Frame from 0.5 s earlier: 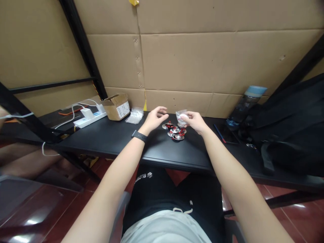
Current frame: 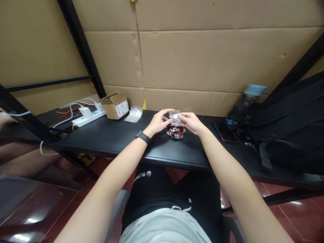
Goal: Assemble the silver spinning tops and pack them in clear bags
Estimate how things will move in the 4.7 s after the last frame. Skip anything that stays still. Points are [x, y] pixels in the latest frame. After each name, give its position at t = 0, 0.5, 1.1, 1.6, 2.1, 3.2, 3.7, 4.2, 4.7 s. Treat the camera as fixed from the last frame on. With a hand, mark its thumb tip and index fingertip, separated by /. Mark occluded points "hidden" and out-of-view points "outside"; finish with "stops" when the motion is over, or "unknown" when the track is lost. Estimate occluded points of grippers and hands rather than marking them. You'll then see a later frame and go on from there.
small clear zip bag: [175, 117] [175, 118] [178, 120] [184, 114] [177, 116] [174, 114] [174, 116] [173, 121] [172, 120]
silver spinning top disc: [175, 118] [175, 121] [177, 124] [177, 130] stops
left hand: [172, 121]/[174, 111] [170, 118]/[170, 118] [168, 120]/[169, 123] [169, 120]/[169, 121] [170, 113]/[172, 111] [172, 120]/[168, 110] [171, 119]/[167, 110] [169, 118]/[166, 107] [167, 116]/[165, 110]
right hand: [177, 115]/[175, 117] [178, 116]/[177, 117] [182, 114]/[182, 112] [192, 106]/[191, 105] [186, 109]/[187, 108] [177, 119]/[180, 109] [177, 120]/[179, 110] [177, 118]/[178, 118] [177, 118]/[178, 118]

